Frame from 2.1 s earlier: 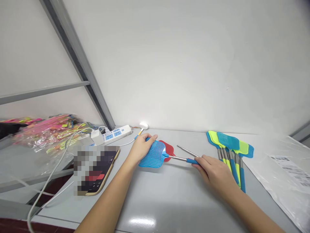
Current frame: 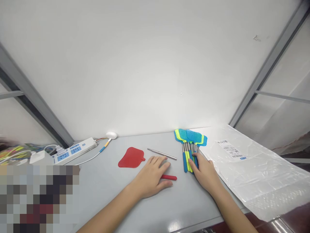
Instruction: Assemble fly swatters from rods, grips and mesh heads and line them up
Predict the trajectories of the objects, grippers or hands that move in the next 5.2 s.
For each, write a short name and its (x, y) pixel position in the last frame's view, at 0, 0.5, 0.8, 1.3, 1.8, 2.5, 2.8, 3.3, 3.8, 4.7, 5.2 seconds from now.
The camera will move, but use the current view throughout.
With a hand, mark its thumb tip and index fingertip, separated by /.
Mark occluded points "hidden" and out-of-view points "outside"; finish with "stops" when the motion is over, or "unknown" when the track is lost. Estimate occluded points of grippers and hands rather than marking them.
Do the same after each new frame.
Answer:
red handle grip: (165, 177) (170, 188) (168, 194) (167, 190) (167, 190) (148, 185) (142, 184) (115, 148) (119, 158) (137, 158) (145, 162)
telescopic metal rod: (162, 154) (162, 154) (162, 154) (158, 152) (159, 153) (142, 159) (135, 161) (138, 160) (146, 161) (185, 144) (187, 159)
bunch of blue and green fly swatters: (190, 148) (190, 148) (190, 148) (190, 148) (187, 147) (167, 156) (162, 158) (158, 158) stops
left hand: (172, 184)/(172, 167) (185, 174)/(183, 162) (184, 179)/(182, 164) (184, 170)/(181, 156) (180, 165)/(182, 157) (147, 190)/(156, 178) (141, 183)/(144, 181) (120, 146)/(124, 145) (127, 154)/(124, 153) (140, 158)/(138, 164) (145, 164)/(148, 167)
right hand: (191, 158)/(191, 155) (190, 158)/(191, 155) (193, 157)/(194, 152) (191, 158)/(197, 149) (186, 160)/(190, 149) (171, 172)/(171, 157) (167, 173)/(169, 155) (131, 172)/(134, 169) (142, 168)/(139, 163) (164, 150)/(163, 153) (166, 150)/(161, 160)

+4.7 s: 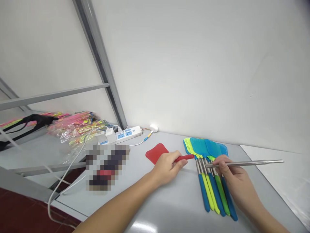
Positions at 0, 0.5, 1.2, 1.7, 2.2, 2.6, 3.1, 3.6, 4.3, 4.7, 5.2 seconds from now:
red handle grip: (181, 158) (189, 166) (191, 171) (194, 178) (187, 167) (192, 176) (189, 168) (188, 169) (187, 169) (185, 169) (178, 157)
telescopic metal rod: (245, 163) (248, 185) (245, 183) (237, 190) (222, 168) (201, 160) (193, 161) (192, 164) hidden hidden (194, 157)
left hand: (186, 160)/(181, 165) (189, 169)/(190, 172) (191, 174)/(191, 176) (197, 181)/(191, 183) (192, 171)/(188, 174) (199, 180)/(194, 184) (193, 171)/(187, 177) (192, 172)/(186, 177) (190, 172)/(188, 177) (189, 172)/(189, 176) (183, 159)/(180, 162)
right hand: (218, 161)/(213, 164) (224, 164)/(212, 173) (221, 164)/(214, 177) (203, 179)/(207, 177) (218, 166)/(213, 166) (198, 160)/(199, 169) (193, 132)/(191, 144) (187, 137)/(189, 150) (181, 142)/(185, 153) (180, 143)/(180, 155) (201, 159)/(197, 157)

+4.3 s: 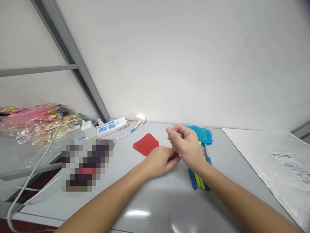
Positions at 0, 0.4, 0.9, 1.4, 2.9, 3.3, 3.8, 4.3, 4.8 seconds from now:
red mesh swatter head: (146, 144) (146, 144) (146, 144) (146, 144) (146, 144) (146, 144) (146, 144) (150, 146) (156, 149)
red handle grip: (175, 156) (173, 156) (166, 145) (164, 154) (181, 145) (179, 148) (193, 170) hidden hidden
telescopic metal rod: hidden hidden (181, 143) (183, 157) hidden (196, 150) (194, 139) (179, 148) (175, 162)
left hand: (178, 158)/(177, 163) (177, 158)/(177, 162) (171, 146)/(168, 150) (146, 125)/(170, 137) (167, 140)/(162, 150) (169, 142)/(161, 153) (199, 193)/(177, 184) (158, 146)/(150, 139) (165, 148)/(154, 139)
right hand: (168, 128)/(172, 140) (166, 130)/(167, 142) (188, 144)/(185, 143) (184, 159)/(188, 163) (196, 154)/(195, 152) (196, 154)/(193, 152) (197, 146)/(189, 157) (187, 156)/(183, 152) (189, 164)/(181, 164)

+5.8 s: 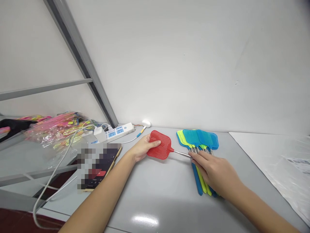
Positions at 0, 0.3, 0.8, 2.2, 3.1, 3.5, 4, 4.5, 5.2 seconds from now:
red mesh swatter head: (159, 145) (164, 144) (165, 146) (162, 129) (151, 122) (137, 114) (124, 110) (114, 104) (103, 120)
red handle grip: hidden hidden hidden (196, 197) (232, 216) (229, 211) (247, 205) (252, 197) (246, 164)
telescopic metal rod: (182, 153) (186, 154) (187, 160) (178, 157) (183, 158) (177, 153) (178, 149) (172, 144) (162, 141)
left hand: (162, 142)/(163, 140) (167, 143)/(168, 142) (169, 145)/(170, 144) (173, 141)/(176, 147) (174, 144)/(178, 149) (162, 134)/(166, 140) (163, 135)/(167, 140) (156, 130)/(161, 134) (175, 142)/(180, 146)
right hand: (199, 161)/(190, 154) (200, 162)/(190, 155) (193, 162)/(195, 175) (180, 168)/(183, 181) (188, 164)/(189, 177) (187, 164)/(196, 180) (196, 164)/(208, 178) (200, 163)/(213, 176) (205, 155)/(205, 159)

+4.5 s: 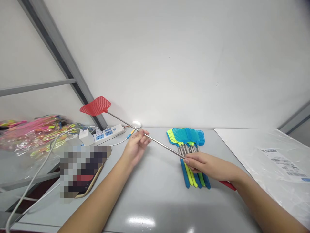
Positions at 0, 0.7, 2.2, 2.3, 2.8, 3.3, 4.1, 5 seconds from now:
red mesh swatter head: (96, 106) (81, 123) (69, 111) (64, 116) (93, 125) (122, 134) (137, 130) (139, 132)
red handle grip: (227, 184) (225, 157) (226, 163) (229, 161) (249, 151) (236, 157) (243, 147) (190, 154)
telescopic metal rod: (160, 143) (151, 141) (142, 138) (143, 140) (169, 138) (177, 145) (186, 137) (166, 143)
left hand: (145, 130)/(149, 134) (164, 141)/(168, 144) (164, 140)/(169, 144) (162, 139)/(168, 144) (114, 124)/(128, 129) (150, 135)/(165, 140) (140, 128)/(148, 131) (147, 132)/(148, 135)
right hand: (185, 159)/(197, 169) (191, 151)/(191, 155) (189, 154)/(197, 160) (192, 153)/(200, 159) (208, 148)/(223, 152) (200, 152)/(208, 157) (208, 144)/(213, 146) (188, 156)/(191, 161)

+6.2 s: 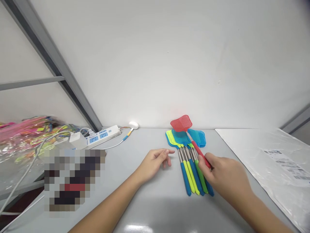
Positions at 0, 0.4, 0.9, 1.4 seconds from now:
red mesh swatter head: (182, 124) (187, 133) (185, 136) (186, 135)
red handle grip: (205, 160) (199, 166) (199, 169) (199, 175)
telescopic metal rod: (192, 142) (193, 147) (192, 152) (192, 153)
left hand: (168, 150)/(175, 154) (165, 149)/(169, 156) (166, 150)/(166, 161) (167, 151)/(168, 160)
right hand: (199, 159)/(211, 172) (200, 166)/(210, 182) (202, 173)/(211, 189) (200, 159)/(211, 175)

